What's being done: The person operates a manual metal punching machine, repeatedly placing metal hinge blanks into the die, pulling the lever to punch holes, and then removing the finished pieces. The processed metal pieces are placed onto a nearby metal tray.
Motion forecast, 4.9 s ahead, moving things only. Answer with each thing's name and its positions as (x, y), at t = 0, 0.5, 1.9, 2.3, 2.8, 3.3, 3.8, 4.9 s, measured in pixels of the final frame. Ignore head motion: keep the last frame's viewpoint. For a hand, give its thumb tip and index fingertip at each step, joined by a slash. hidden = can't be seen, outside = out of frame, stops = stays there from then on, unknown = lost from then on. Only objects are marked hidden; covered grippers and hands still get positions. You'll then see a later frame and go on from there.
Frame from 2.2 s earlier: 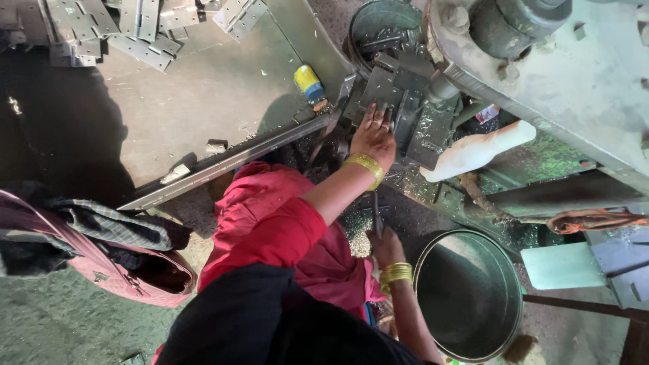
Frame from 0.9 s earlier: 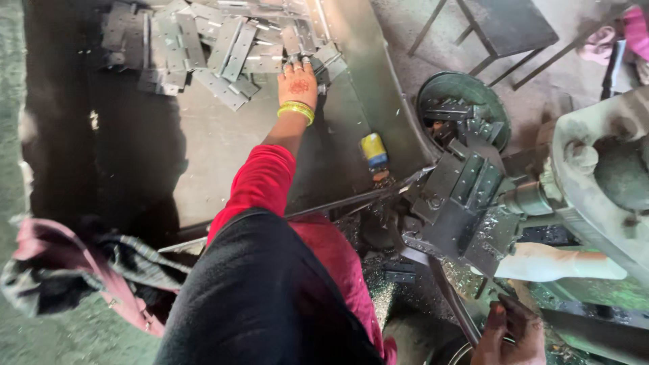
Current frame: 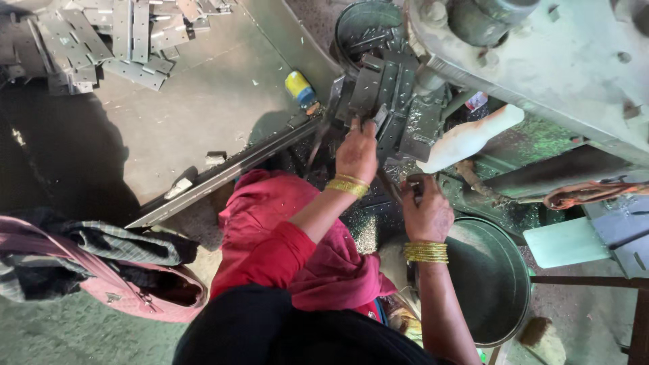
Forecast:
metal lever handle: (396, 196) (389, 203) (378, 215) (389, 202) (393, 206) (385, 206) (376, 208) (374, 211)
steel hinge: (379, 120) (390, 97) (398, 74) (395, 138) (399, 105) (401, 111) (389, 116) (394, 93)
left hand: (370, 145)/(367, 127) (384, 140)/(379, 141) (393, 108)/(392, 89) (373, 161)/(378, 145) (401, 143)/(393, 139) (386, 139)/(381, 146) (383, 140)/(378, 140) (386, 140)/(382, 146)
right hand: (404, 183)/(414, 180) (381, 214)/(398, 204) (372, 225)/(383, 226) (387, 218)/(401, 211) (386, 218)/(402, 208) (378, 226)/(391, 221) (374, 223)/(387, 219) (374, 220)/(386, 221)

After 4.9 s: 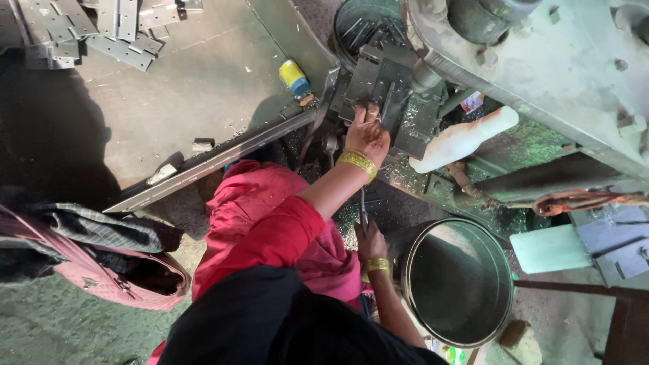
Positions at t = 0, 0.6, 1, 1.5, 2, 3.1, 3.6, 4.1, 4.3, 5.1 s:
metal lever handle: (363, 211) (371, 208) (374, 215) (400, 213) (381, 190) (370, 211) (372, 213) (375, 206) (364, 213) (380, 212)
steel hinge: (389, 93) (385, 80) (391, 73) hidden hidden hidden hidden hidden hidden hidden
steel hinge: hidden hidden hidden (117, 26) (197, 66) (388, 101) (391, 101) (388, 82) (393, 79) (390, 120)
left hand: (378, 140)/(374, 146) (381, 134)/(379, 129) (387, 122)/(389, 107) (134, 49)/(100, 24) (217, 95)/(205, 71) (371, 148)/(372, 140) (377, 137)/(377, 123) (379, 122)/(382, 103) (385, 113)/(385, 93) (403, 141)/(401, 137)
right hand: (363, 220)/(375, 222) (362, 224)/(371, 229) (366, 232)/(376, 235) (432, 190)/(437, 175) (396, 174)/(405, 170) (364, 224)/(370, 223) (366, 227)/(373, 228) (366, 227)/(377, 230) (360, 225)/(371, 228) (374, 212)/(392, 199)

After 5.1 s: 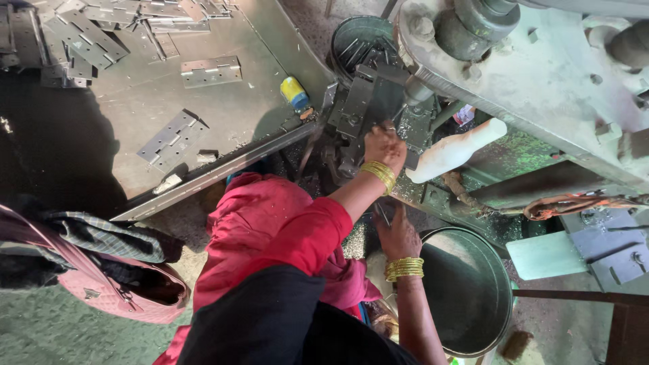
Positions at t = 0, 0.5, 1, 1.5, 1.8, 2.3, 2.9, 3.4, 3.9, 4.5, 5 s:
metal lever handle: (381, 213) (372, 215) (369, 219) (370, 215) (366, 222) (382, 211) (377, 202) (380, 205) (375, 214) (369, 220) (379, 216)
steel hinge: (387, 124) (386, 117) (387, 108) (385, 95) (378, 75) hidden hidden hidden hidden hidden hidden
steel hinge: (172, 140) (172, 140) (172, 140) (172, 140) (172, 140) (190, 128) (288, 111) (390, 126) (384, 103) (386, 107) (395, 102)
left hand: (400, 143)/(398, 139) (386, 141)/(388, 132) (376, 140)/(379, 124) (371, 123)/(369, 111) (380, 112)/(378, 100) (192, 130)/(180, 113) (288, 118)/(288, 103) (381, 169)/(396, 148) (374, 145)/(375, 131) (374, 139)/(370, 130) (374, 135)/(366, 139)
right hand: (376, 213)/(393, 200) (367, 225)/(379, 220) (367, 228)/(376, 232) (364, 230)/(372, 234) (364, 228)/(374, 231) (387, 206)/(399, 201) (386, 200)/(397, 194) (388, 206)/(397, 196) (369, 226)/(378, 225) (361, 231)/(370, 236) (367, 233)/(373, 237)

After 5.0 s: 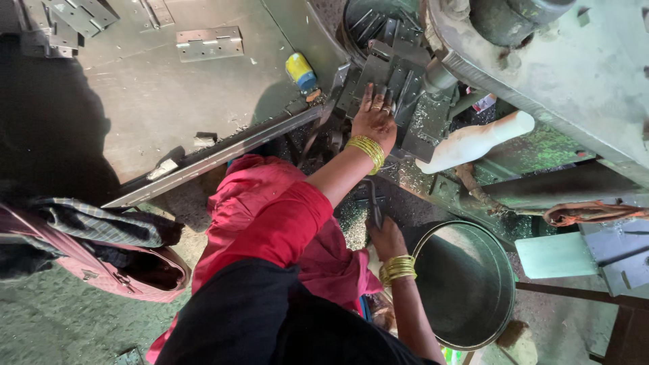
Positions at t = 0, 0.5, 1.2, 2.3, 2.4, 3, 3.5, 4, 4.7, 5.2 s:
metal lever handle: (375, 206) (367, 202) (383, 201) (374, 198) (362, 203) (374, 203) (374, 198) (375, 202) (379, 187) (377, 195)
steel hinge: (400, 85) (393, 62) (406, 115) (391, 92) (389, 88) (393, 77) (384, 55) hidden hidden hidden
steel hinge: (210, 44) (210, 44) (210, 44) (210, 44) (210, 44) (210, 44) (210, 44) (194, 53) (235, 71) (348, 108)
left hand: (376, 121)/(366, 124) (381, 96)/(374, 88) (390, 141)/(402, 132) (380, 125)/(376, 121) (381, 126)/(379, 117) (380, 103)/(378, 78) (382, 92)/(380, 71) (218, 68)/(210, 44) (235, 68)/(224, 49) (333, 131)/(346, 119)
right hand: (363, 223)/(368, 227) (364, 217)/(373, 223) (389, 195)/(396, 188) (363, 217)/(372, 220) (361, 215)/(370, 216) (362, 220)/(370, 221) (364, 215)/(372, 214) (382, 201)/(398, 191) (374, 198)/(392, 173) (368, 208)/(386, 186)

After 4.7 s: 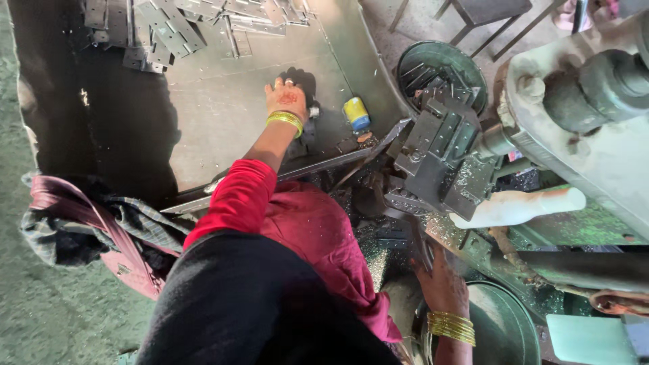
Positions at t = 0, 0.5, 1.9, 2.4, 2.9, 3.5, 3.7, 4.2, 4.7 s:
metal lever handle: (421, 248) (417, 255) (398, 258) (404, 258) (396, 256) (425, 260) (421, 257) (401, 252) (392, 251)
steel hinge: (302, 109) (416, 175) (452, 164) (458, 147) (459, 127) (482, 184) (463, 173) (454, 166) (455, 151)
left hand: (301, 105)/(295, 86) (390, 187)/(404, 178) (424, 186)/(424, 176) (434, 168)/(436, 151) (448, 155)/(450, 134) (453, 201)/(465, 195) (445, 191)/(435, 196) (435, 185)/(431, 173) (435, 183)/(435, 166)
right hand: (415, 259)/(437, 237) (406, 267)/(427, 247) (392, 269)/(399, 275) (394, 270)/(400, 277) (390, 264)/(398, 270) (423, 259)/(438, 253) (413, 259)/(433, 248) (392, 264)/(401, 265) (388, 263)/(396, 266)

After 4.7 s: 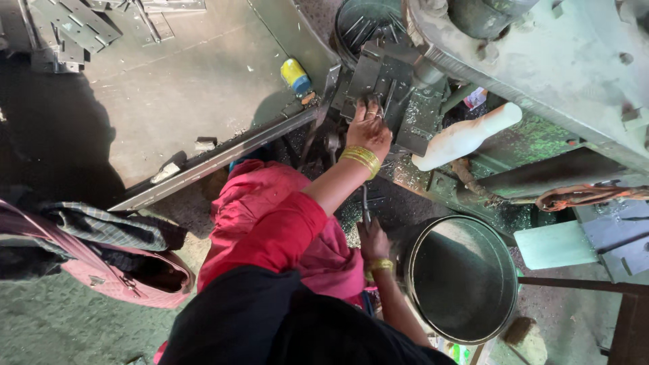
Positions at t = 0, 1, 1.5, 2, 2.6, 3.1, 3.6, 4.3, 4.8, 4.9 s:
metal lever handle: (365, 210) (370, 215) (380, 189) (355, 166) (373, 175) (389, 204) (390, 200) (383, 206) (376, 206) (367, 213)
steel hinge: (388, 93) (382, 70) hidden hidden hidden hidden hidden hidden hidden hidden
steel hinge: hidden hidden hidden hidden hidden (221, 105) (378, 94) (385, 105) (392, 100) (391, 97)
bunch of steel hinges: (61, 30) (61, 30) (25, 28) (14, 33) (179, 99) (205, 92) stops
left hand: (383, 131)/(382, 116) (379, 105)/(383, 83) (99, 52)/(62, 41) (1, 12)/outside (199, 98)/(179, 70) (215, 97)/(215, 92) (371, 113)/(370, 90) (379, 144)/(381, 122) (378, 133)/(367, 145) (383, 133)/(377, 124)
right hand: (362, 221)/(372, 223) (362, 232)/(369, 233) (371, 162)/(382, 150) (355, 153)/(363, 146) (385, 180)/(392, 170) (385, 207)/(389, 201) (384, 209)/(397, 198) (373, 219)/(390, 205) (368, 226)/(377, 230) (364, 223)/(374, 225)

